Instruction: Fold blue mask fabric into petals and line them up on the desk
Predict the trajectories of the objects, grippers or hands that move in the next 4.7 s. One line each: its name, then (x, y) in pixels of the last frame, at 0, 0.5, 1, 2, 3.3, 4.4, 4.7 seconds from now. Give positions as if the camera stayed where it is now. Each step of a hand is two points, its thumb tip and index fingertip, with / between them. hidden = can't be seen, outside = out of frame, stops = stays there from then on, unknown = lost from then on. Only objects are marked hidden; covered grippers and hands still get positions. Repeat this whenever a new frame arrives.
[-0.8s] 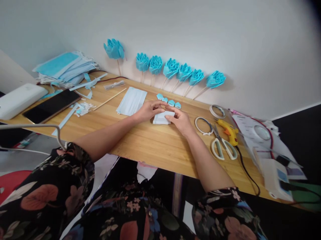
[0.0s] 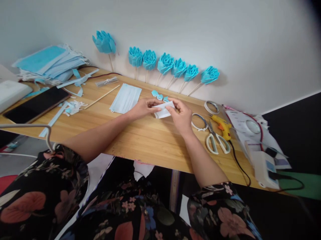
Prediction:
blue and white mask fabric piece: (165, 108) (170, 106) (165, 106) (163, 101) (163, 103) (160, 101) (160, 101)
left hand: (163, 110)/(163, 106) (159, 109)/(162, 106) (166, 109)/(160, 113) (162, 104)/(158, 113) (160, 105)/(157, 109) stops
right hand: (166, 106)/(166, 100) (178, 99)/(174, 102) (172, 101)/(167, 101) (168, 104)/(168, 105) (163, 108)/(165, 97) (166, 110)/(160, 108) (164, 109)/(162, 110)

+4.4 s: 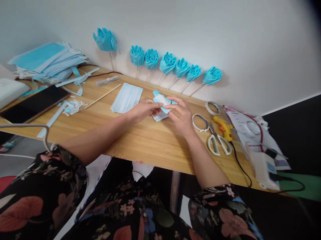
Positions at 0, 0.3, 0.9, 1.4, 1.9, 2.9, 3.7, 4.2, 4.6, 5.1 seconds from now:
blue and white mask fabric piece: (161, 101) (162, 101) (163, 102) (164, 102) (168, 105) (166, 107) (164, 100) (166, 98) (168, 99) (164, 99)
left hand: (164, 104)/(162, 111) (164, 105)/(160, 111) (165, 106)/(162, 114) (164, 108)/(161, 111) (166, 103)/(161, 109) (162, 107)/(159, 112) (163, 102)/(160, 101) (167, 102)/(159, 102) (169, 106)/(163, 105) (163, 103)/(163, 108)
right hand: (168, 111)/(162, 108) (166, 109)/(164, 110) (167, 107)/(168, 110) (165, 108)/(169, 97) (164, 109)/(166, 102) (167, 107)/(168, 103) (163, 109)/(168, 104) (164, 109)/(169, 103) (167, 107)/(168, 108) (166, 109)/(166, 109)

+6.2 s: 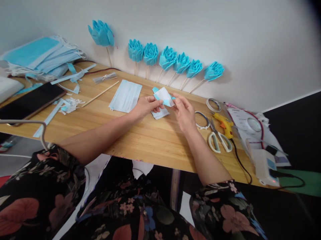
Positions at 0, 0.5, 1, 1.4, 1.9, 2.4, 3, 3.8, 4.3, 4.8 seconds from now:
blue and white mask fabric piece: (164, 97) (165, 97) (165, 98) (168, 101) (165, 109) (164, 110) (164, 108) (161, 110) (170, 104) (167, 105)
left hand: (163, 101)/(162, 106) (164, 100)/(162, 107) (166, 103)/(163, 109) (167, 101)/(161, 108) (165, 105)/(164, 111) (167, 103)/(164, 109) (164, 102)/(161, 108) (165, 103)/(163, 107) (164, 107)/(163, 110) (168, 108)/(162, 112)
right hand: (175, 99)/(172, 95) (165, 106)/(165, 102) (168, 103)/(167, 102) (165, 105)/(165, 105) (168, 105)/(168, 104) (169, 109)/(165, 108) (170, 101)/(167, 111) (162, 107)/(164, 114) (168, 102)/(171, 108) (167, 104)/(169, 110)

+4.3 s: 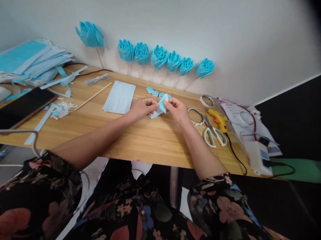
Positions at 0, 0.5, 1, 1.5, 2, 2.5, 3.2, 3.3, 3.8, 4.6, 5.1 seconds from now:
blue and white mask fabric piece: (164, 103) (161, 104) (157, 98) (159, 99) (162, 101) (163, 100) (162, 101) (162, 101) (162, 100) (158, 99) (158, 99)
right hand: (162, 101)/(166, 107) (160, 102)/(163, 109) (160, 103)/(162, 102) (161, 103)/(163, 106) (161, 102)/(163, 106) (163, 99)/(165, 104) (161, 102)/(163, 106) (160, 102)/(163, 106) (162, 102)/(163, 104) (162, 104)/(160, 96) (159, 105)/(160, 106)

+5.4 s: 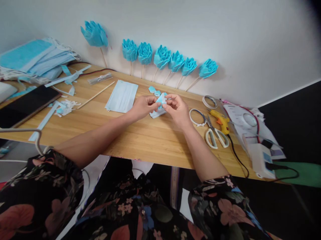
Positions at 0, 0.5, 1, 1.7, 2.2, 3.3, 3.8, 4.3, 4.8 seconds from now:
blue and white mask fabric piece: (161, 101) (162, 101) (162, 108) (162, 107) (162, 107) (159, 103) stops
left hand: (161, 105)/(157, 109) (164, 105)/(158, 108) (165, 110)/(159, 112) (166, 106)/(159, 110) (167, 104)/(159, 109) (160, 104)/(157, 106) stops
right hand: (161, 104)/(163, 99) (161, 104)/(161, 101) (161, 105)/(162, 106) (165, 104)/(158, 104) (166, 104)/(158, 103) (168, 98)/(167, 102) (208, 124)/(205, 122) (199, 126)/(198, 126) (203, 125)/(200, 126)

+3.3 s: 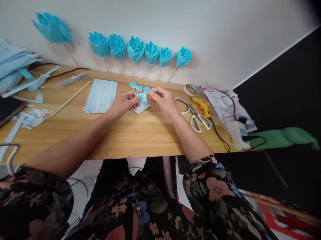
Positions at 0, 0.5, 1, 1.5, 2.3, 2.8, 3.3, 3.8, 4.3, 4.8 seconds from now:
blue and white mask fabric piece: (142, 98) (141, 97) (141, 97) (142, 98) (148, 104) (147, 106) (147, 104) (146, 104) (148, 108) (148, 102)
left hand: (143, 98)/(139, 101) (142, 97)/(138, 100) (143, 97)/(138, 100) (142, 98)/(138, 101) (148, 104)/(146, 108) (147, 105)/(144, 109) (148, 104)/(144, 108) (146, 104)/(144, 107) (148, 110)/(146, 111) (149, 106)/(144, 107)
right hand: (150, 91)/(150, 96) (192, 111)/(189, 110) (185, 115)/(184, 115) (188, 113)/(185, 114) (154, 100)/(151, 100) (153, 103)/(149, 103) (152, 104)/(148, 105) (153, 105)/(148, 104) (147, 108)/(145, 99) (149, 104)/(149, 96)

